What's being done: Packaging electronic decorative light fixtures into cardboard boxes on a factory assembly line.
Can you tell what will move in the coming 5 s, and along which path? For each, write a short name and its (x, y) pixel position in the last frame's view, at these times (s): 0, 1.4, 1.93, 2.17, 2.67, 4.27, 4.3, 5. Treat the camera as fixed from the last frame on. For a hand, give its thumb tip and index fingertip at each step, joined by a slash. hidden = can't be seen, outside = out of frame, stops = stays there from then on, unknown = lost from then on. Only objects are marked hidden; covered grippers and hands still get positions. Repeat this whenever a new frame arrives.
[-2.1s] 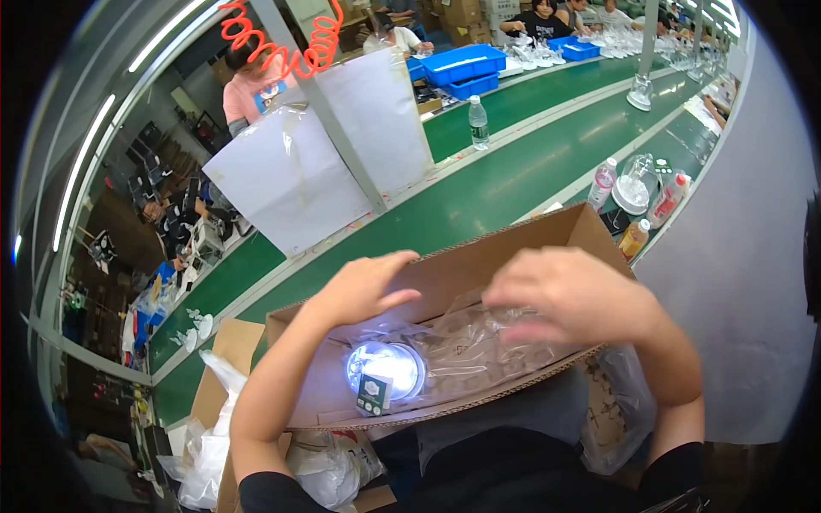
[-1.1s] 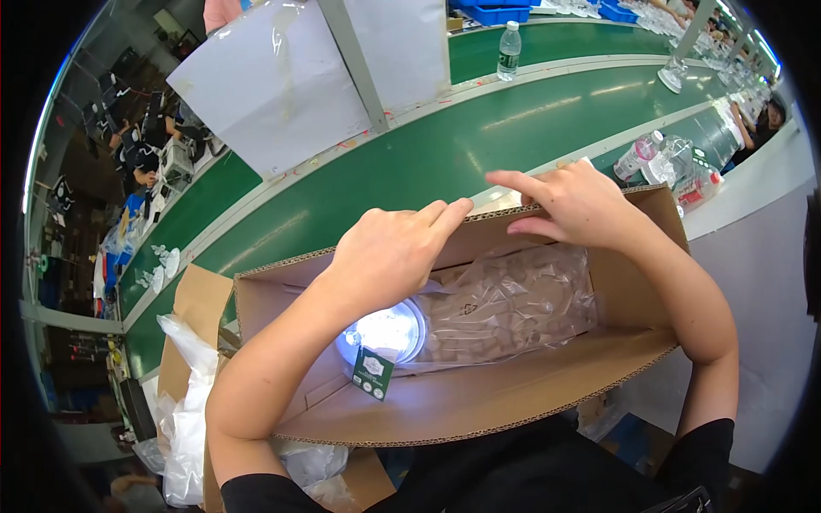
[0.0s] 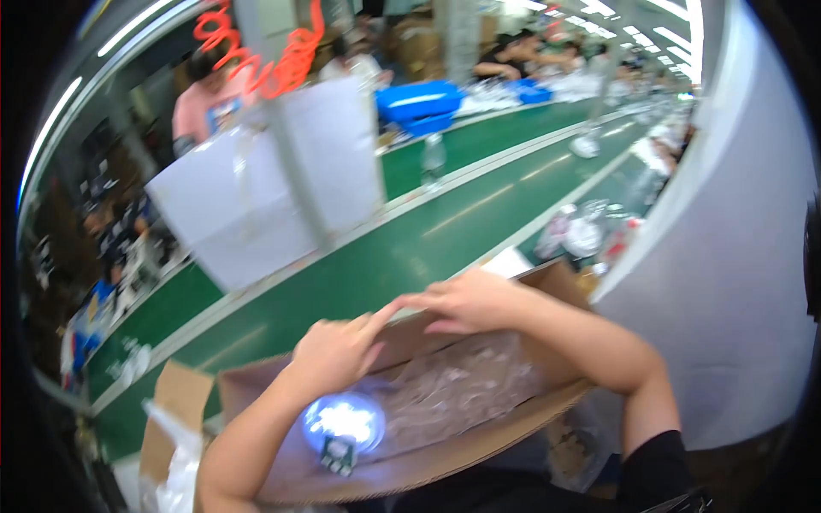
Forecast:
left hand: (378, 349)/(393, 299) (372, 344)/(385, 306) (388, 349)/(401, 304) (409, 347)/(405, 298) (411, 325)/(405, 318) (386, 340)/(385, 329) (387, 340)/(387, 328) (373, 344)/(374, 340)
right hand: (428, 330)/(398, 297) (421, 332)/(393, 301) (435, 336)/(406, 304) (462, 318)/(422, 291) (463, 331)/(424, 308) (443, 346)/(404, 330) (441, 348)/(403, 332) (427, 353)/(388, 338)

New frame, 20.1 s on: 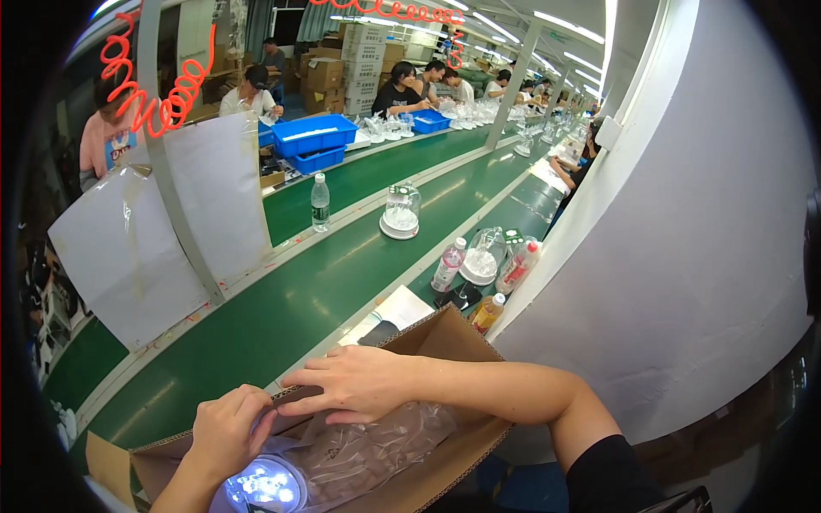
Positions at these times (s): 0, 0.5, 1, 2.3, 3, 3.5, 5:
right hand: (334, 421)/(284, 411) (334, 422)/(286, 413) (332, 422)/(286, 412) (334, 420)/(282, 409) (332, 419)/(283, 409) (332, 421)/(283, 410) (360, 425)/(307, 400)

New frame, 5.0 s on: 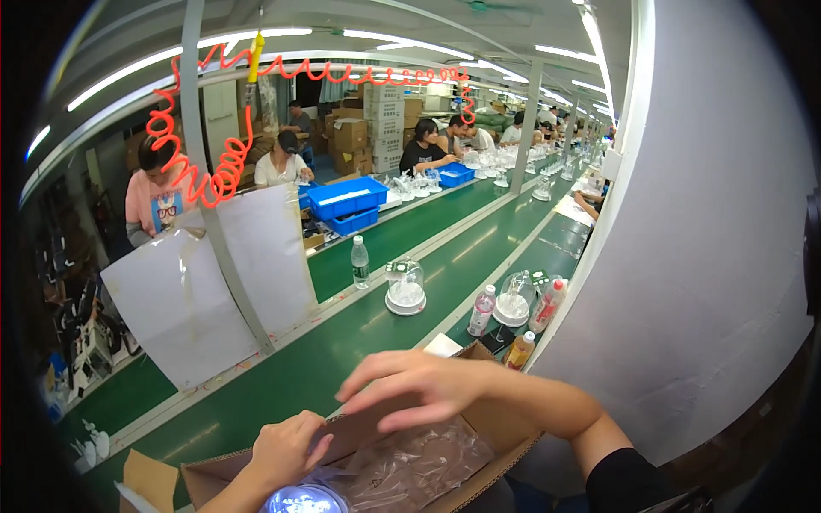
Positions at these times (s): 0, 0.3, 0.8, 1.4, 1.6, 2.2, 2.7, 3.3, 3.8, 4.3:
left hand: (330, 438)/(320, 427) (323, 433)/(317, 423) (323, 434)/(319, 423) (327, 432)/(323, 421) (325, 435)/(320, 424) (325, 437)/(319, 416) (324, 436)/(314, 411) (321, 436)/(311, 399) stops
right hand: (389, 430)/(348, 409) (659, 509)/outside outside outside (368, 441)/(345, 416) (356, 438)/(326, 407) (361, 440)/(323, 405) (362, 438)/(320, 393) stops

